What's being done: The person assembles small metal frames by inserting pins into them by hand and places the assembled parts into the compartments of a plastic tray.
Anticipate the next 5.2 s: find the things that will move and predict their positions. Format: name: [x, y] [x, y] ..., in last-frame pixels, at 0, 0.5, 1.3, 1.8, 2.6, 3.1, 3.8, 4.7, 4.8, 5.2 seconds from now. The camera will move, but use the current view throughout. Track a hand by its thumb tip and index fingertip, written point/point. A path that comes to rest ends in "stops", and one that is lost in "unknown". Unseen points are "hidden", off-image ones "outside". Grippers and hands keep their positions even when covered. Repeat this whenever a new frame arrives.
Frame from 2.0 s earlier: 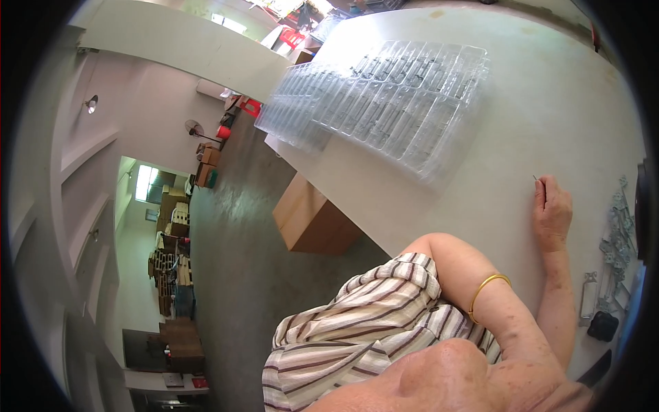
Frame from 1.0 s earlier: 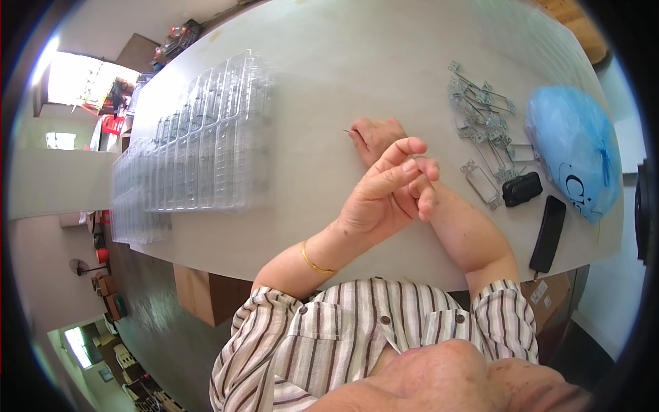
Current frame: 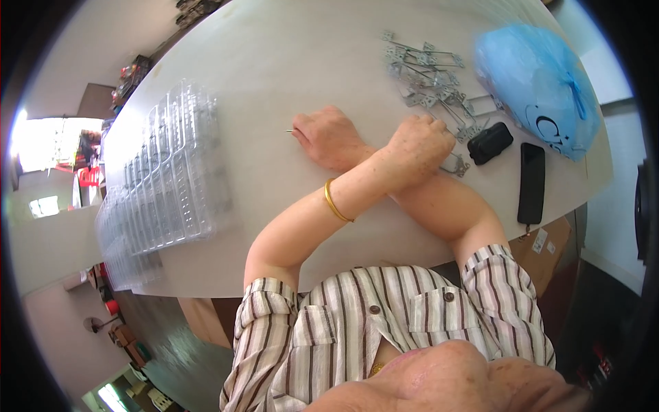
small metal pin: [289, 131] [300, 123] [326, 112] [320, 107] [306, 156] [303, 160] [306, 166] [316, 138] [317, 138] [307, 149]
small rectangular metal frame: [445, 157] [360, 173] [320, 174] [297, 173] [300, 180] [297, 172] [308, 181] [304, 176] [300, 180] [290, 181]
left hand: [432, 156]/[438, 145] [347, 180]/[354, 186] [309, 182]/[324, 161] [285, 167]/[315, 154] [282, 164]/[317, 165] [286, 169]/[311, 166] [317, 182]/[319, 172] [300, 179]/[321, 178] [287, 171]/[317, 174] [273, 165]/[308, 168]
right hand: [297, 133]/[302, 131] [306, 128]/[309, 124] [331, 116]/[332, 112] [327, 109]/[326, 109] [315, 160]/[312, 155] [310, 163]/[308, 160] [311, 167]/[315, 169] [319, 143]/[326, 151] [318, 144]/[325, 152] [314, 153]/[318, 154]

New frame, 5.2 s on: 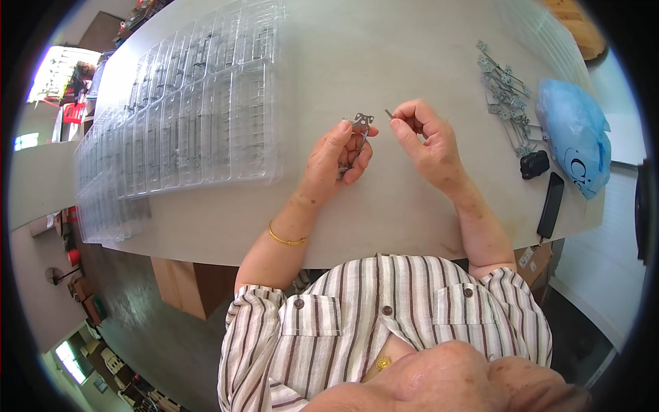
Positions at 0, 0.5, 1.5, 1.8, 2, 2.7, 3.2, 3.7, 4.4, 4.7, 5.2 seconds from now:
small metal pin: [389, 114] [380, 124] [390, 141] [388, 137] [386, 134] [381, 125] [388, 131] [417, 103] [412, 118] [408, 122] [409, 123]
small rectangular metal frame: [355, 142] [361, 139] [388, 153] [390, 157] [388, 167] [363, 140] [375, 136] [373, 135] [390, 142] [384, 145] [378, 137]
left hand: [344, 120]/[376, 134] [351, 123]/[376, 136] [384, 155]/[392, 163] [393, 163]/[386, 170] [398, 171]/[389, 174] [350, 123]/[378, 144] [377, 140]/[382, 148] [383, 142]/[383, 127] [391, 164]/[384, 121] [360, 138]/[382, 130] [363, 136]/[377, 148]
right hand: [397, 121]/[398, 123] [391, 129]/[390, 130] [398, 129]/[393, 143] [397, 131]/[402, 142] [403, 125]/[408, 134] [392, 128]/[388, 128] [389, 133]/[394, 141] [415, 111]/[418, 118] [410, 123]/[410, 125] [408, 131]/[416, 125] [415, 131]/[418, 128]

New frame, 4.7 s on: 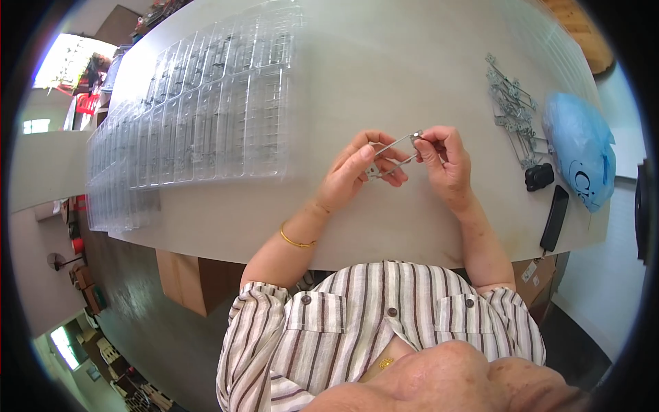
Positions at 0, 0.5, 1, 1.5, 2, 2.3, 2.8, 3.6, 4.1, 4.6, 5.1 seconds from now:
small metal pin: [418, 134] [419, 135] [412, 139] [411, 144] [437, 137] [423, 134] [411, 145] [410, 146] [409, 148] [424, 142] [409, 151]
small rectangular metal frame: [394, 156] [389, 147] [388, 152] [396, 160] [408, 186] [385, 155] [388, 154] [389, 155] [396, 162] [405, 187] [392, 154]
left hand: [372, 147]/[393, 141] [375, 146]/[388, 158] [385, 160]/[390, 162] [391, 173]/[392, 171] [397, 189]/[397, 190] [377, 151]/[381, 168] [379, 157]/[385, 169] [378, 159]/[384, 170] [385, 169]/[390, 179] [393, 188]/[395, 197] [382, 156]/[387, 172]
right hand: [418, 142]/[425, 137] [425, 143]/[428, 140] [419, 147]/[422, 142] [415, 151]/[409, 154] [436, 144]/[439, 150] [430, 145]/[430, 146] [421, 154]/[421, 155] [420, 156]/[422, 158] [418, 152]/[410, 155] [425, 146]/[422, 158] [416, 157]/[413, 160]

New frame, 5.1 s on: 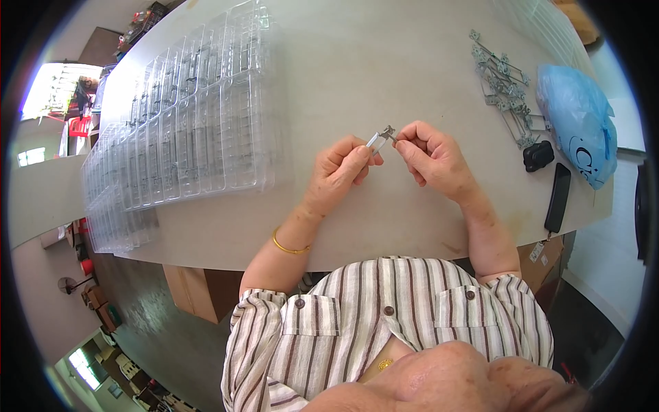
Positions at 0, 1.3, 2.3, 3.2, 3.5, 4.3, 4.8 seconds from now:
small metal pin: [392, 138] [422, 106] [427, 89] [424, 95] [426, 97] [430, 98] [443, 97]
small rectangular metal frame: [374, 144] [392, 140] [404, 144] [228, 194] [265, 165] [253, 146] [315, 161]
left hand: [363, 148]/[371, 163] [373, 152]/[369, 136] [387, 161]/[391, 158] [216, 191]/[217, 188] [258, 204]/[259, 197] [251, 187]/[250, 179] [300, 211]/[296, 202]
right hand: [401, 144]/[398, 148] [423, 117]/[414, 118] [428, 96]/[421, 98] [426, 102]/[421, 106] [429, 104]/[423, 107] [432, 105]/[427, 108] [442, 104]/[438, 109]

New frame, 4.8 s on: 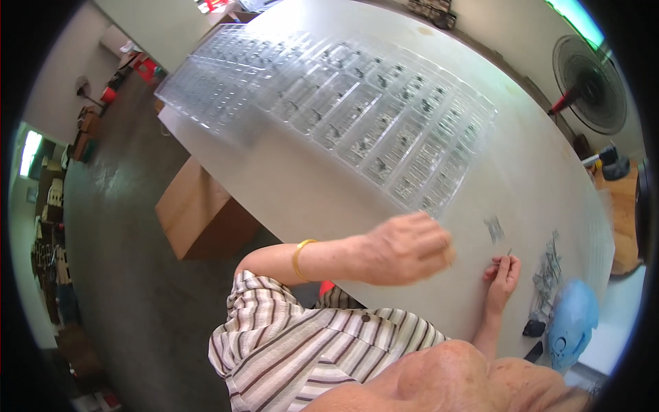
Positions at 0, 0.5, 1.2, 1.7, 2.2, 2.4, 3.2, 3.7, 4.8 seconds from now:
small metal pin: [510, 252] [507, 252] [505, 251] [502, 251] [486, 239] [481, 236] [429, 274] hidden [427, 270]
small rectangular metal frame: [474, 241] [428, 162] [406, 165] [423, 166] stops
small rectangular metal frame: hidden hidden hidden hidden [535, 296] [535, 296] [535, 296] [528, 290] [525, 268]
left hand: [432, 258]/[442, 252] [402, 174]/[410, 173] [394, 174]/[401, 173] [390, 175]/[399, 174] [453, 246]/[467, 249] [469, 263]/[486, 268] [526, 292]/[530, 290] [518, 299]/[520, 289] [517, 257]/[516, 261]
right hand: [506, 256]/[501, 257] [505, 257]/[500, 257] [503, 256]/[498, 256] [499, 255]/[494, 255] [484, 246]/[482, 246] [479, 244]/[478, 244] [435, 281]/[436, 278] [433, 275]/[427, 266] [431, 278]/[435, 276]

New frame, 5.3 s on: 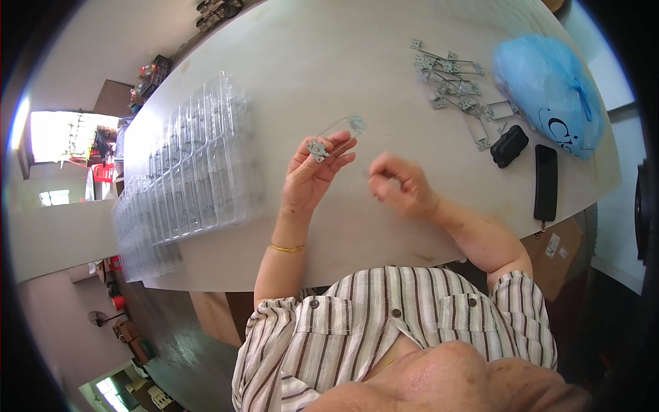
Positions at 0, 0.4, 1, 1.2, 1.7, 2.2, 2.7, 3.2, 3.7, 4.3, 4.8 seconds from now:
small metal pin: [367, 175] [395, 121] [379, 124] [373, 137] [372, 140] [373, 142] [370, 142] [382, 146] [378, 145] stops
small rectangular metal frame: [337, 138] [365, 157] [356, 158] [356, 169] [352, 158] [355, 153] [361, 159] [365, 173] [380, 184] [349, 158] [353, 156]
left hand: [318, 151]/[329, 146] [340, 164]/[354, 160] [332, 153]/[357, 159] [340, 155]/[356, 167] [342, 159]/[353, 166] [348, 163]/[359, 165] [360, 172]/[363, 171] [369, 179]/[370, 177] [374, 193]/[377, 192] [335, 156]/[346, 155] [342, 161]/[352, 161]
right hand: [376, 180]/[374, 179] [396, 131]/[394, 131] [380, 133]/[384, 128] [377, 145]/[379, 139] [380, 146]/[382, 143] [383, 148]/[383, 144] [379, 147]/[375, 145] [383, 151]/[389, 155] [398, 129]/[403, 137] [383, 151]/[385, 152] [383, 151]/[386, 152]

